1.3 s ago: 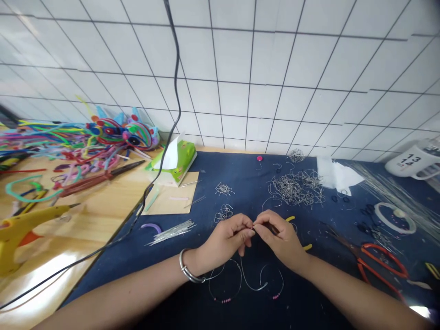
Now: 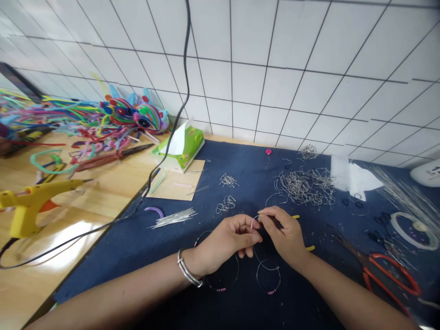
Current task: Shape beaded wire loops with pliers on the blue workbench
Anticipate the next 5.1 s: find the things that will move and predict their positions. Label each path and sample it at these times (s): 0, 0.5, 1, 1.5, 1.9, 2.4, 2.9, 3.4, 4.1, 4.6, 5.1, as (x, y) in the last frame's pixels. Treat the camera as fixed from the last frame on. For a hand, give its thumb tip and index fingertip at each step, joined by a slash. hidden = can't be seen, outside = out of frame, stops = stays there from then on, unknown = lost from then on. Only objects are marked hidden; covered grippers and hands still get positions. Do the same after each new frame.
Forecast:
thin wire with pink beads: (253, 246) (256, 247) (255, 245) (255, 245) (254, 246) (254, 246) (254, 249) (261, 257) (257, 271) (251, 275) (247, 248)
yellow-handled pliers: (301, 233) (301, 233) (301, 233) (301, 233) (301, 233) (301, 233) (301, 233) (301, 233) (301, 233) (293, 237) (286, 241)
right hand: (264, 219)/(259, 216) (268, 217)/(263, 213) (268, 216)/(265, 212) (267, 216)/(264, 212) (266, 216)/(263, 212) (267, 217)/(263, 213) (265, 220)/(262, 215) (264, 223)/(260, 220) (259, 228)/(255, 227) (268, 222)/(261, 222) (302, 253)/(279, 232)

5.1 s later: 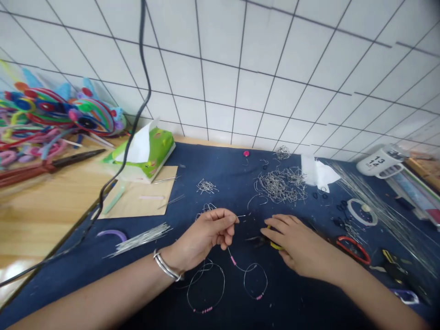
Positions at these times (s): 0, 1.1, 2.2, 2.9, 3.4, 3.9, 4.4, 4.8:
thin wire with pink beads: (232, 258) (224, 262) (227, 265) (225, 269) (220, 272) (220, 271) (222, 279) (234, 275)
yellow-handled pliers: (269, 241) (269, 225) (257, 246) (258, 247) (258, 237) (257, 235) (259, 234) (260, 232)
left hand: (235, 217)/(238, 222) (229, 215)/(234, 218) (236, 221)/(238, 225) (236, 224)/(239, 228) (237, 224)/(241, 233) (236, 228)/(238, 237) (238, 237)/(239, 246) (241, 236)/(241, 245)
right hand: (284, 248)/(262, 233) (270, 236)/(257, 222) (258, 246)/(251, 262) (258, 246)/(253, 263) (257, 242)/(252, 251) (261, 240)/(253, 236) (266, 237)/(258, 227) (265, 234)/(258, 223)

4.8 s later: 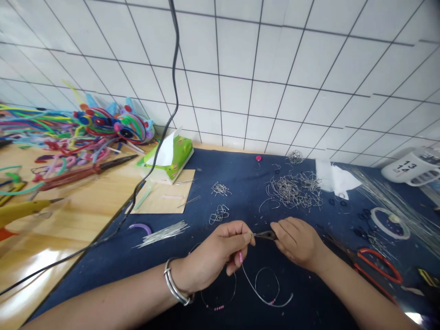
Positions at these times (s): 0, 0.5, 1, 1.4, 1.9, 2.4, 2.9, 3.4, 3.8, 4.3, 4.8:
thin wire with pink beads: (246, 273) (250, 245) (250, 242) (254, 245) (248, 238) (251, 239) (250, 239) (254, 244) stops
yellow-handled pliers: (272, 236) (282, 224) (282, 231) (280, 223) (266, 221) (267, 226) stops
left hand: (253, 236)/(253, 245) (237, 210)/(239, 216) (239, 213)/(242, 217) (250, 228)/(252, 228) (249, 226)/(249, 227) (252, 225)/(251, 227) (253, 225)/(252, 229) (254, 227)/(253, 231) (254, 227)/(253, 228) (255, 227)/(256, 230) (252, 231)/(254, 234)
right hand: (277, 239)/(270, 227) (276, 231)/(274, 235) (272, 236)/(272, 241) (270, 226)/(267, 227) (256, 227)/(255, 228) (257, 230)/(255, 232) (259, 229)/(257, 231) (259, 231)/(259, 236) (260, 229)/(258, 233) (259, 230)/(259, 234) (259, 234)/(259, 236)

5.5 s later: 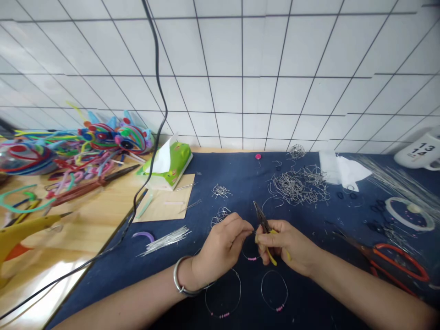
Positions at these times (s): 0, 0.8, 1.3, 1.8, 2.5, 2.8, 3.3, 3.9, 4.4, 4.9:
thin wire with pink beads: (251, 246) (257, 243) (251, 246) (252, 246) (243, 231) (245, 233) (248, 229) (247, 232) (248, 236) (249, 239)
left hand: (247, 230)/(254, 234) (249, 226)/(253, 236) (251, 233)/(252, 243) (251, 235)/(253, 240) (239, 216)/(244, 225) (241, 217)/(246, 226) (242, 219)/(246, 225) (243, 222)/(245, 232) (245, 226)/(248, 235) (247, 229)/(247, 239)
right hand: (259, 238)/(260, 239) (263, 232)/(261, 232) (259, 235)/(260, 237) (260, 234)/(260, 237) (268, 226)/(263, 224) (265, 229)/(262, 227) (264, 228)/(264, 230) (264, 229)/(261, 226) (264, 229)/(260, 229) (266, 230)/(260, 230)

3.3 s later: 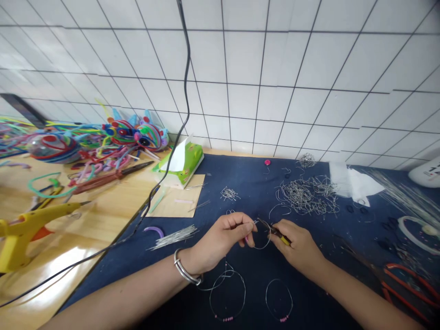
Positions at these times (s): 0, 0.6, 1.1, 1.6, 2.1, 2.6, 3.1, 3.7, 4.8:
thin wire with pink beads: (258, 235) (257, 238) (259, 242) (260, 246) (258, 246) (258, 244) (258, 244) (258, 244) (256, 237)
left hand: (253, 224)/(256, 231) (254, 228)/(255, 237) (256, 232)/(258, 240) (258, 235)/(258, 245) (259, 235)/(259, 244) (257, 234)/(260, 243) (246, 236)/(250, 244) (247, 235)/(250, 243) (248, 231)/(252, 237)

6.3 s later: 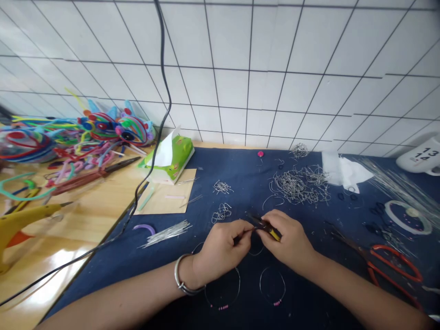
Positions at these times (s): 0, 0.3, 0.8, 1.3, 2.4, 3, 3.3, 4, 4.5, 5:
yellow-handled pliers: (267, 228) (264, 230) (261, 232) (264, 231) (269, 223) (269, 225) (272, 221) stops
left hand: (248, 234)/(256, 236) (248, 234)/(250, 244) (245, 237)/(254, 244) (248, 235)/(254, 246) (252, 234)/(257, 234) (250, 228)/(253, 231) (252, 229)/(257, 236) (253, 229)/(256, 237) (250, 226)/(253, 235) (252, 225)/(254, 234)
right hand: (264, 229)/(260, 227) (265, 231)/(258, 228) (264, 233)/(256, 230) (263, 233)/(256, 232) (263, 232)/(262, 235) (262, 232)/(263, 236) (265, 228)/(265, 232) (266, 228)/(264, 233) (267, 227)/(267, 232) (267, 226)/(264, 231)

